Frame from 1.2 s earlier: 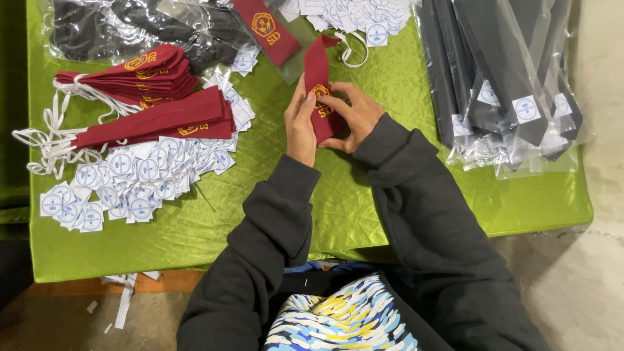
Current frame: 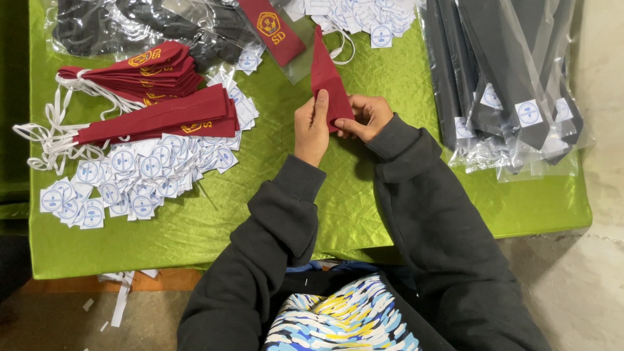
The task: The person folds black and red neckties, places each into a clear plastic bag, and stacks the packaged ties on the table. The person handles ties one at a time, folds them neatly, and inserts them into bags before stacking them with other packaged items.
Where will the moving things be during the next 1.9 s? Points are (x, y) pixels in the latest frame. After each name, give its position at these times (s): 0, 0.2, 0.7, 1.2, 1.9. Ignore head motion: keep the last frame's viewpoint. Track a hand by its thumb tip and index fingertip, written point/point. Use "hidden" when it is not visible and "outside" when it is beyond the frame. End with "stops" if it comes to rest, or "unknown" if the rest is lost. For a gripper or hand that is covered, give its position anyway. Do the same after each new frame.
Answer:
red necktie with white elastic loop: (328, 85) (339, 80) (343, 82) (345, 79) (346, 100)
left hand: (320, 96)/(333, 119) (348, 103)/(350, 94) (327, 96)/(337, 99) (336, 98)/(339, 99) (348, 110)/(326, 73)
right hand: (331, 121)/(337, 118) (349, 95)/(346, 111) (347, 100)/(347, 123) (346, 101)/(350, 131) (355, 92)/(355, 114)

